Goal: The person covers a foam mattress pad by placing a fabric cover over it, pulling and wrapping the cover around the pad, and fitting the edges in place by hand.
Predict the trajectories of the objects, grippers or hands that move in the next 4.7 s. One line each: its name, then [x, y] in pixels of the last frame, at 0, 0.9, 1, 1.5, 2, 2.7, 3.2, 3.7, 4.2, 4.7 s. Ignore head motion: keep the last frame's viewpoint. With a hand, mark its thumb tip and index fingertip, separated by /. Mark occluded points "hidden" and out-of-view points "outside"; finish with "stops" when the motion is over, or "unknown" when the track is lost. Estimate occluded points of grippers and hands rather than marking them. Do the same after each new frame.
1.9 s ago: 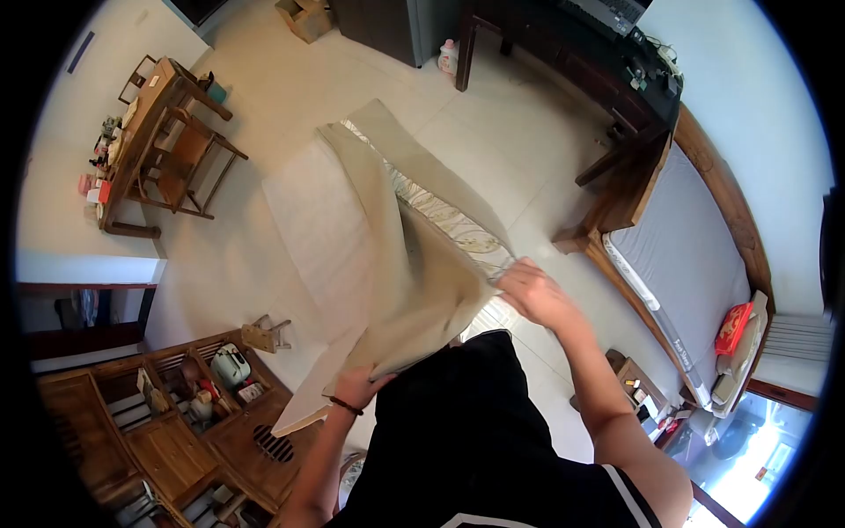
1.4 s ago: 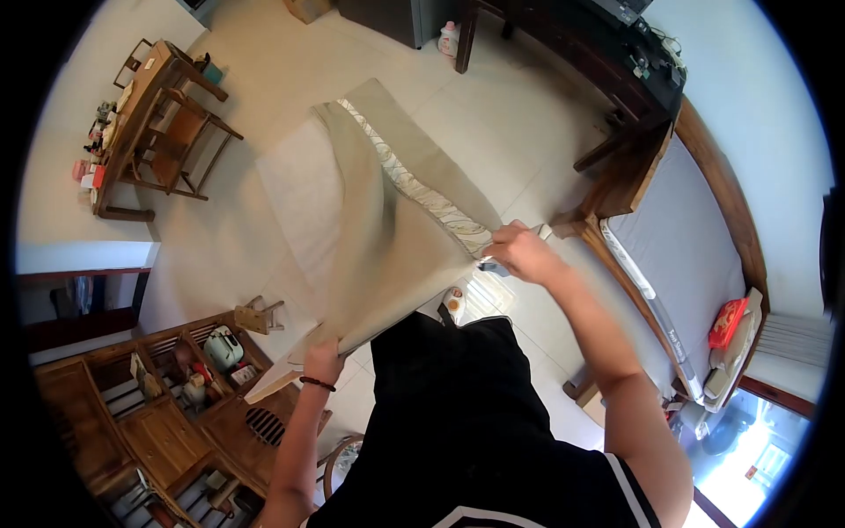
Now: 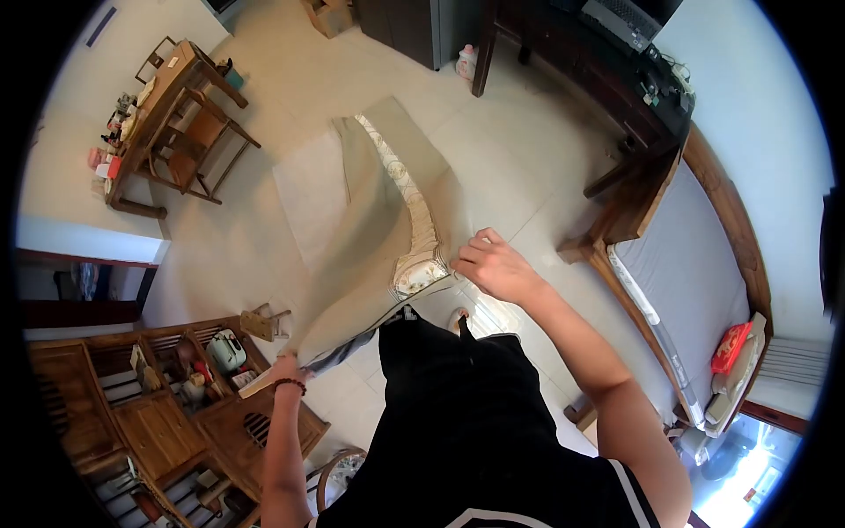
beige fabric cover with patterned stripe: [389, 231] [398, 234] [401, 240] [408, 247] [415, 245] [424, 237] [431, 234] [413, 242] [400, 239] [409, 232]
white foam mattress pad: [317, 224] [318, 226] [320, 230] [323, 233] [327, 225] [332, 218] [329, 200] stops
left hand: [313, 371]/[292, 356] [424, 321]/[413, 309] [429, 333]/[420, 320] [446, 326]/[442, 325] [464, 317]/[450, 322] [455, 308]/[451, 309] [468, 298]/[460, 292] [413, 344]/[402, 336] [392, 348]/[376, 336] [404, 329]/[387, 306]
right hand: [473, 271]/[459, 266] [500, 270]/[496, 264] [499, 280]/[495, 275] [512, 289]/[508, 284] [510, 304]/[506, 298] [514, 293]/[512, 286] [533, 292]/[532, 283] [514, 291]/[509, 287] [524, 285]/[523, 270] [453, 290]/[453, 292]

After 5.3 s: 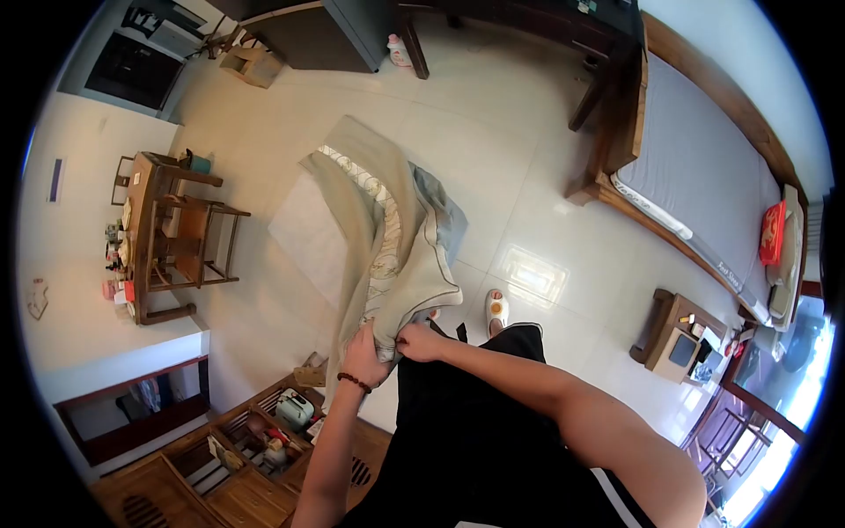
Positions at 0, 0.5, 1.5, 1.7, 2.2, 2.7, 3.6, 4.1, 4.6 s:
beige fabric cover with patterned stripe: [385, 238] [395, 226] [392, 228] [389, 227] [381, 233] [388, 232] [409, 220] [425, 220] [426, 225]
left hand: [390, 349]/[376, 321] [405, 282]/[402, 279] [398, 300]/[392, 299] [402, 300]/[394, 302] [393, 322]/[387, 326] [403, 296]/[399, 297] [431, 256]/[426, 264] [458, 234]/[445, 249] [451, 225]/[440, 247]
right hand: [399, 346]/[398, 344] [419, 307]/[420, 308] [419, 334]/[423, 332] [421, 332]/[425, 331] [431, 341]/[435, 338] [442, 264]/[440, 271] [443, 269]/[445, 266] [449, 271]/[452, 256] [457, 283]/[456, 272]

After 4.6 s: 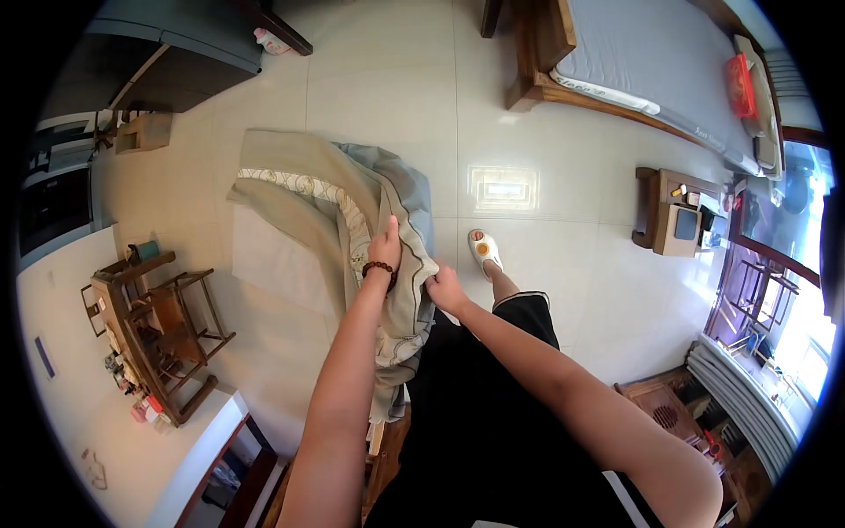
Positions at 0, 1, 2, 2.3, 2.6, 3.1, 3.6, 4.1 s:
beige fabric cover with patterned stripe: [366, 227] [330, 289] [365, 423] [363, 404] [368, 358] [393, 381] [455, 352] [445, 408]
white foam mattress pad: [277, 257] [280, 348] [307, 442] [281, 424] [291, 390] [280, 418] [388, 405] [352, 337]
left hand: [391, 216]/[393, 239] [424, 364]/[405, 359] [426, 476]/[436, 468] [435, 474]/[440, 462] [439, 451]/[447, 438] [435, 487]/[445, 477] [489, 451]/[490, 442] [494, 447]/[495, 439]
right hand: [427, 275]/[421, 263] [444, 284]/[457, 259] [405, 374]/[410, 341] [450, 344]/[451, 316] [471, 260]/[469, 241] [565, 222]/[559, 193] [616, 248]/[614, 209] [525, 411]/[512, 414]

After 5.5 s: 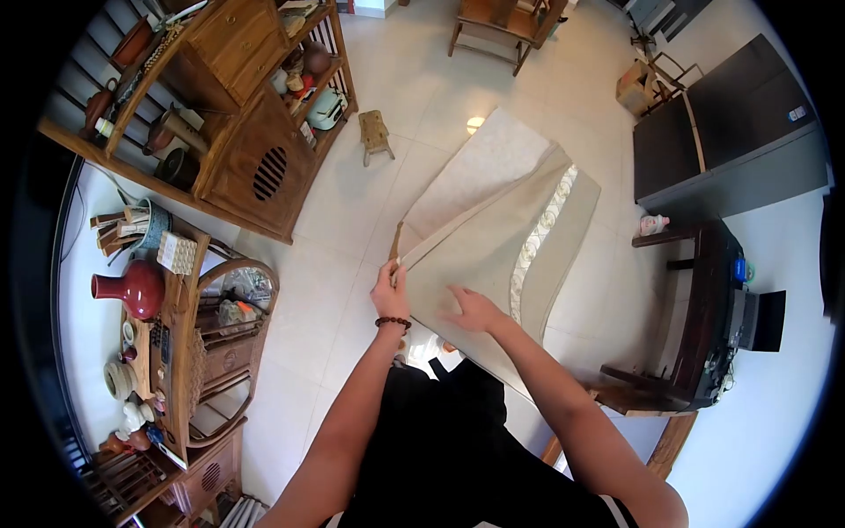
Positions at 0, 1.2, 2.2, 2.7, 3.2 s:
beige fabric cover with patterned stripe: [502, 257] [448, 245] [467, 234] [511, 216] [601, 193]
left hand: [403, 268]/[394, 262] [386, 282]/[379, 281] [411, 245]/[408, 255] [492, 304]/[491, 308] [546, 284]/[550, 286]
right hand: [446, 312]/[450, 287] [381, 259]/[383, 258] [419, 290]/[430, 262] [481, 271]/[489, 251] [587, 281]/[592, 258]

